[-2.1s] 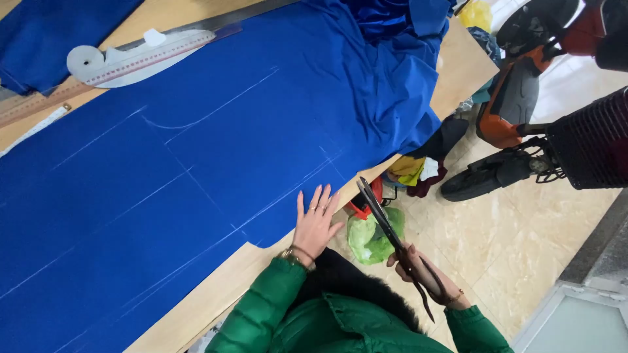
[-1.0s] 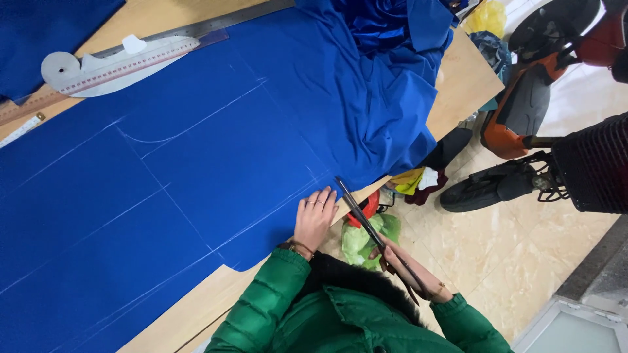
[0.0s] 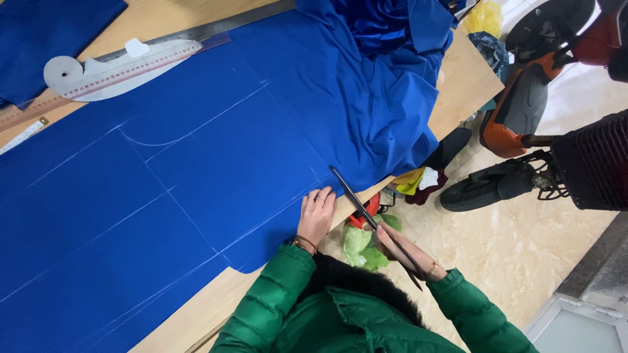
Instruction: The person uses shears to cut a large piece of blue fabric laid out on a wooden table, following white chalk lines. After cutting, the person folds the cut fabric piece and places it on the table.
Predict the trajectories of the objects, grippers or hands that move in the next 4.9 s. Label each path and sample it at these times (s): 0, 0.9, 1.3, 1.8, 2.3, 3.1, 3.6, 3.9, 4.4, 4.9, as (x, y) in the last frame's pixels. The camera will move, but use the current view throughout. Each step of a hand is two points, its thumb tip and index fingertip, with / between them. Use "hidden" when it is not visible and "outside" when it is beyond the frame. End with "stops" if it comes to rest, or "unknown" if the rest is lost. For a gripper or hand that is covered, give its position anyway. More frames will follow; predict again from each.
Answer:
large tailor's shears: (374, 225) (370, 212) (361, 202) (348, 189) (350, 187) (335, 169) (317, 147) (318, 147) (304, 131) (302, 131)
right hand: (378, 226)/(367, 236) (366, 217)/(364, 225) (367, 206)/(354, 209) (351, 196)/(345, 186) (353, 190)/(349, 191) (333, 169)/(330, 177) (317, 151)/(317, 154) (317, 149)/(315, 152) (303, 131)/(305, 144) (298, 129)/(304, 144)

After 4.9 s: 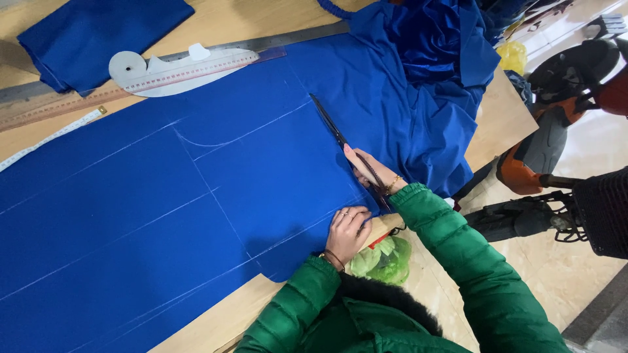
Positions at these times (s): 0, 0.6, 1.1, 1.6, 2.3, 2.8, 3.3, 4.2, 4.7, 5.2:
large tailor's shears: (346, 147) (347, 149) (388, 166) (425, 169) (421, 180) (414, 178) (411, 181) (397, 193) (368, 208) (350, 216)
left hand: (368, 219)/(370, 216) (367, 217)/(369, 214) (370, 216)/(370, 212) (378, 218)/(378, 215) (382, 219)/(379, 214) stops
right hand: (344, 145)/(344, 160) (344, 148)/(346, 160) (396, 160)/(401, 190) (443, 164)/(424, 170) (438, 183)/(412, 182) (432, 180)/(419, 178) (426, 184)/(420, 183) (405, 195)/(412, 196) (378, 211)/(379, 210) (357, 219)/(363, 217)

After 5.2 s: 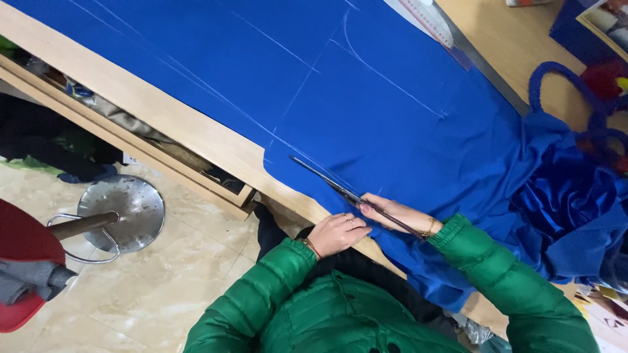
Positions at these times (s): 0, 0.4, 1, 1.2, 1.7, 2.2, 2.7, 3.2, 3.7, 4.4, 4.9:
large tailor's shears: (356, 199) (348, 194) (327, 180) (323, 178) (301, 162) (276, 144) (265, 133) (246, 121) (252, 123) (241, 114) (230, 110)
strip of blue fabric: (319, 188) (316, 190) (315, 188) (317, 188) (313, 188) (309, 182) (311, 181) (313, 182) (296, 173) stops
left hand: (369, 233)/(366, 230) (367, 232)/(366, 230) (365, 236)/(365, 233) (364, 235)/(365, 233) (364, 239)/(367, 235) (364, 242)/(369, 239) (366, 243)/(373, 242) (368, 245)/(375, 244) (244, 149)/(241, 139) (230, 152)/(207, 108) (227, 136)/(207, 104)
right hand: (359, 205)/(361, 213) (353, 202)/(358, 211) (328, 181)/(336, 195) (324, 182)/(335, 195) (299, 163)/(309, 178) (275, 145)/(287, 162) (263, 138)/(273, 153) (241, 121)/(256, 142) (243, 121)/(262, 132) (237, 111)/(252, 135) (227, 112)/(232, 124)

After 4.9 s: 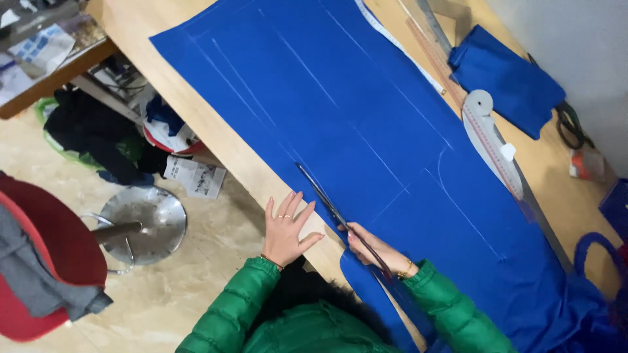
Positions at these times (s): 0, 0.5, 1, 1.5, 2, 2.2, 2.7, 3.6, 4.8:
large tailor's shears: (343, 224) (337, 216) (327, 201) (322, 196) (310, 177) (307, 173) (294, 154) (272, 127) (245, 89)
strip of blue fabric: (353, 265) (353, 265) (353, 265) (341, 236) (330, 224) (327, 220) (314, 208) (257, 142) (257, 142)
left hand: (325, 237)/(315, 203) (324, 236)/(314, 202) (312, 236)/(310, 203) (306, 234)/(307, 204) (302, 231)/(302, 203) (300, 230)/(300, 203) (294, 229)/(298, 203) (246, 129)/(211, 92) (246, 130)/(209, 91)
right hand: (347, 232)/(336, 230) (343, 220)/(330, 224) (330, 203)/(324, 209) (327, 197)/(319, 206) (309, 177)/(309, 184) (308, 173)/(304, 186) (293, 152)/(291, 167) (271, 122)/(271, 147) (235, 84)/(245, 112)

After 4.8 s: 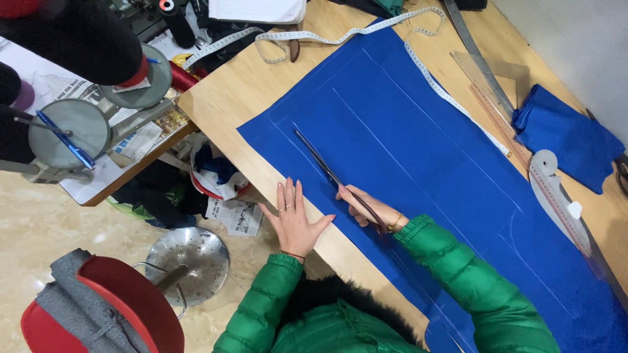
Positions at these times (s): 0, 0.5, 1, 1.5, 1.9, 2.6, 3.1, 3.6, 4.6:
large tailor's shears: (339, 183) (335, 178) (328, 168) (317, 152) (320, 156) (453, 259) (456, 290) (438, 284) outside
strip of blue fabric: (363, 241) (363, 241) (363, 241) (363, 241) (363, 241) (398, 306) (371, 291) (206, 191) hidden
left hand: (333, 214)/(300, 182) (331, 215)/(299, 181) (332, 216)/(300, 181) (331, 216)/(298, 181) (328, 213)/(302, 186) (391, 310)/(414, 282) (328, 271)/(324, 251) (211, 191)/(201, 188) (408, 305)/(417, 285)
right hand: (336, 185)/(336, 201) (333, 180)/(336, 196) (326, 168)/(331, 185) (314, 152)/(321, 168) (317, 157)/(321, 173) (468, 266)/(436, 269) (467, 299)/(436, 298) (447, 292)/(417, 290) outside

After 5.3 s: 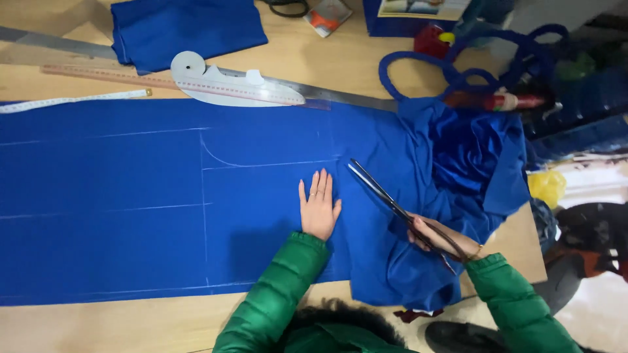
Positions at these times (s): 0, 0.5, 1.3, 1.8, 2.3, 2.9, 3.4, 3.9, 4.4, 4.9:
large tailor's shears: (404, 214) (396, 175) (381, 142) (380, 144) (360, 147) (340, 146) (323, 148) (310, 149) (297, 158) (281, 169)
left hand: (340, 199)/(331, 175) (331, 186)/(330, 189) (335, 189)/(335, 192) (337, 186)/(337, 186) (339, 189)/(338, 188) (340, 188)/(338, 188) (340, 188)/(339, 188) (342, 188)/(340, 187) (343, 197)/(338, 190) (339, 213)/(336, 194)
right hand: (418, 216)/(398, 224) (409, 171)/(410, 193) (401, 146)/(377, 143) (394, 147)/(375, 143) (371, 152)/(355, 146) (348, 151)/(336, 146) (329, 154)/(319, 149) (313, 156)/(305, 150) (296, 166)/(292, 160) (277, 175)/(280, 170)

